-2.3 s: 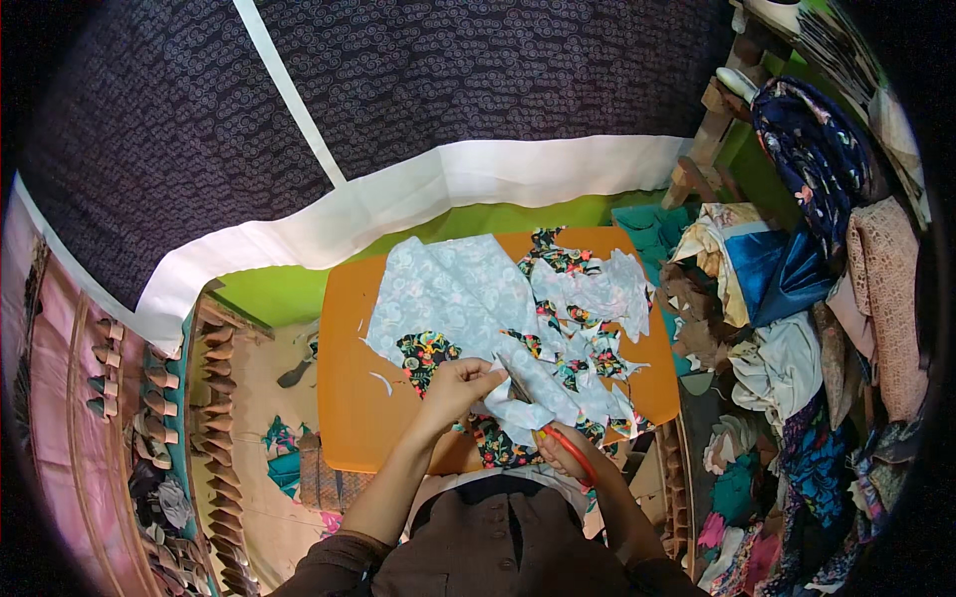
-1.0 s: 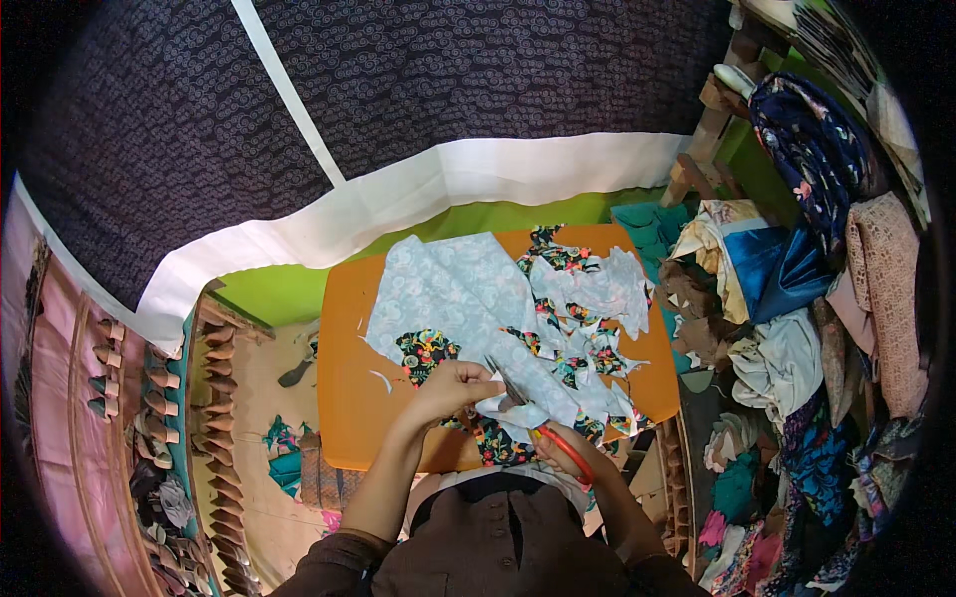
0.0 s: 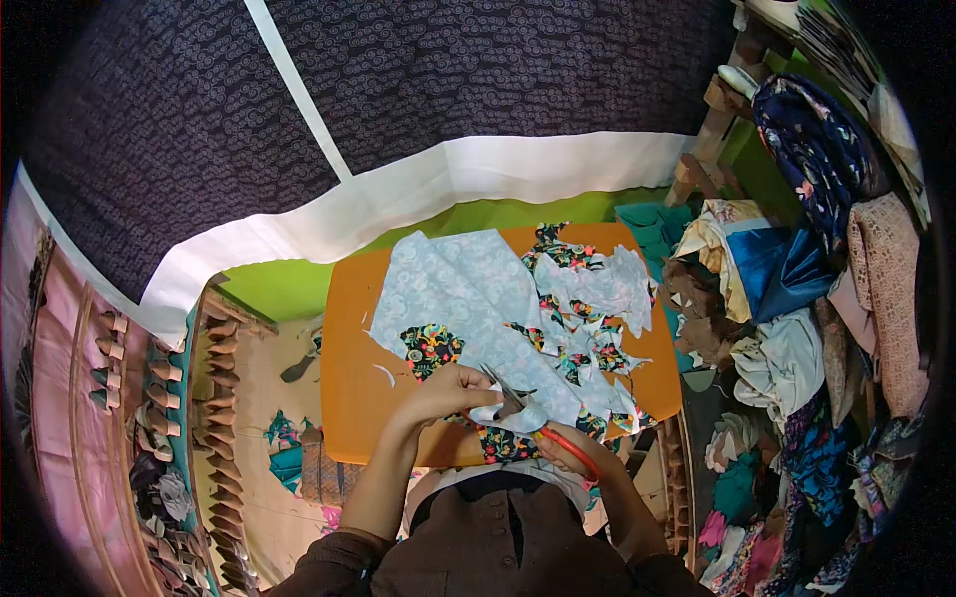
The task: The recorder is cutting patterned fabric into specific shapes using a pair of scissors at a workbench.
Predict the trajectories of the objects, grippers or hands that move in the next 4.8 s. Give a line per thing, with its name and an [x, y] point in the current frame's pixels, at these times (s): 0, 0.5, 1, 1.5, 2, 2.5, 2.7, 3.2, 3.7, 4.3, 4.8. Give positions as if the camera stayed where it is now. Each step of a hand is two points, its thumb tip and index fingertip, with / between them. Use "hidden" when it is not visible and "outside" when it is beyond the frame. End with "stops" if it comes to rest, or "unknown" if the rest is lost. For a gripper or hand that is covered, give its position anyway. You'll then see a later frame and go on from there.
scissors with red and yellow handles: [532, 416] [515, 412] [542, 390] [537, 394] [529, 403] stops
curved floral fabric cutout: [515, 419] [493, 417] [443, 397] [468, 386] [538, 396] [599, 347] [605, 328] [603, 308] hidden hidden hidden
left hand: [499, 397]/[487, 405] [472, 398]/[459, 406] [422, 369]/[434, 376] [433, 367]/[459, 367] [518, 368]/[538, 376] [558, 326]/[568, 334] [569, 310]/[578, 315] [546, 305]/[537, 296] [460, 392]/[460, 374] [483, 380]/[481, 374] [467, 375]/[481, 378]
right hand: [537, 441]/[536, 448] [519, 426]/[521, 437] [537, 401]/[560, 387] [535, 409]/[551, 389] [561, 378]/[544, 372] [631, 316]/[622, 305] [634, 300]/[625, 288] [641, 294]/[638, 283] [522, 378]/[515, 370] [503, 376]/[501, 380] [525, 361]/[522, 366]

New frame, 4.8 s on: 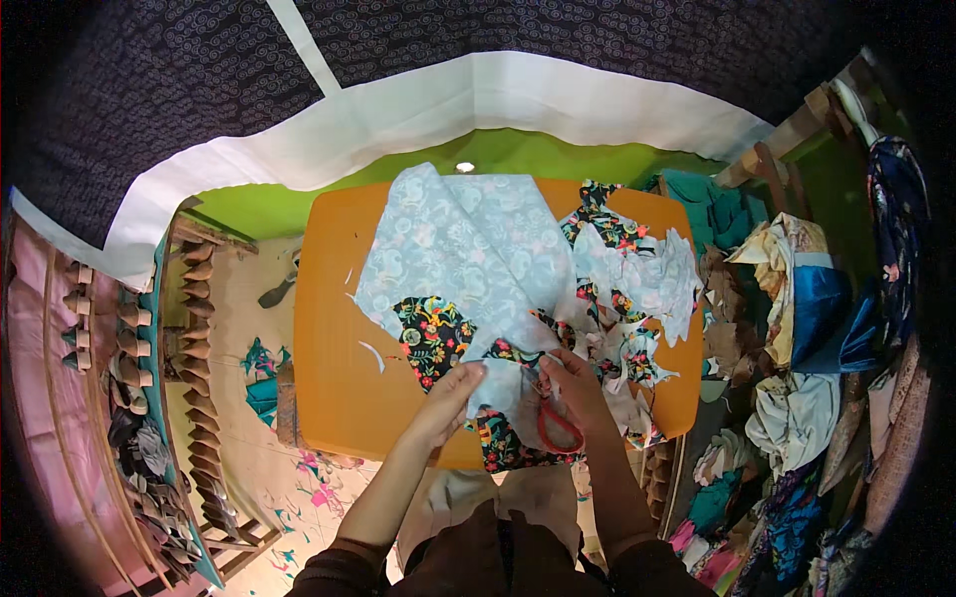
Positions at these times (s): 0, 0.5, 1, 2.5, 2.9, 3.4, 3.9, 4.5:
scissors with red and yellow handles: [545, 400] [545, 400] [544, 387] [559, 398] [549, 397] [567, 403] [586, 352] [573, 402]
large pale blue floral fabric sheet: [468, 266] [468, 266] [465, 273] [473, 282] [473, 287] [475, 284] [472, 282] [456, 266]
ragged floral fabric offcut: [503, 378] [581, 329] [585, 331] [585, 331] [585, 331] [585, 331] hidden hidden
left hand: [475, 367]/[490, 368] [503, 375]/[494, 347] [456, 340]/[441, 319] [503, 397]/[503, 400] [486, 382]/[501, 380] [449, 351]/[491, 342] [486, 341]/[506, 332] [449, 273]/[494, 264]
right hand: [547, 360]/[541, 362] [605, 330]/[622, 309] [531, 389]/[534, 372] [550, 404]/[550, 393] [564, 423]/[573, 388] [554, 426]/[581, 395] [559, 379]/[591, 338] [593, 434]/[552, 400]

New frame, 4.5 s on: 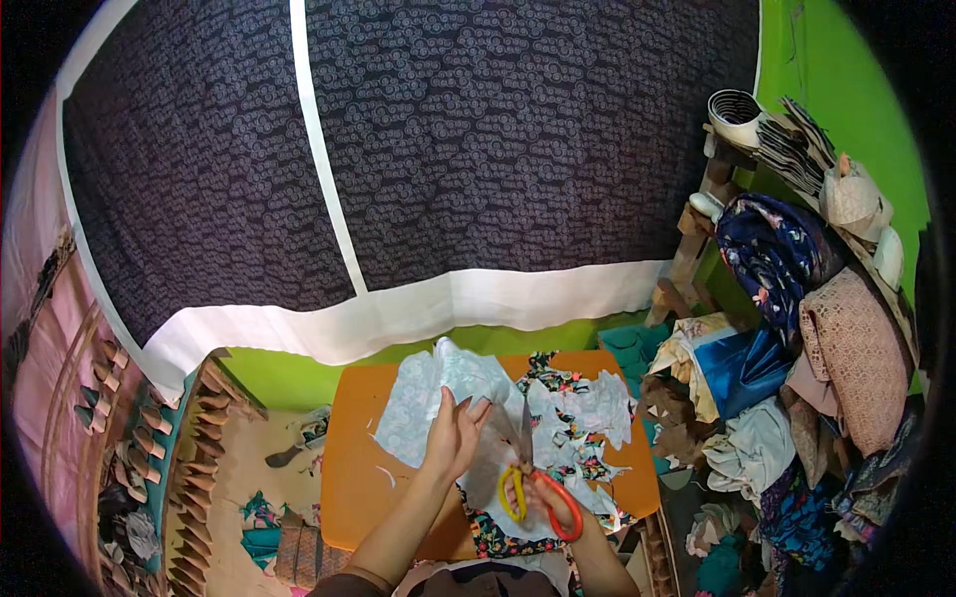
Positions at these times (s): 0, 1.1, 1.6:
left hand: [441, 390]/[468, 397] [459, 410]/[499, 402] [481, 408]/[478, 397]

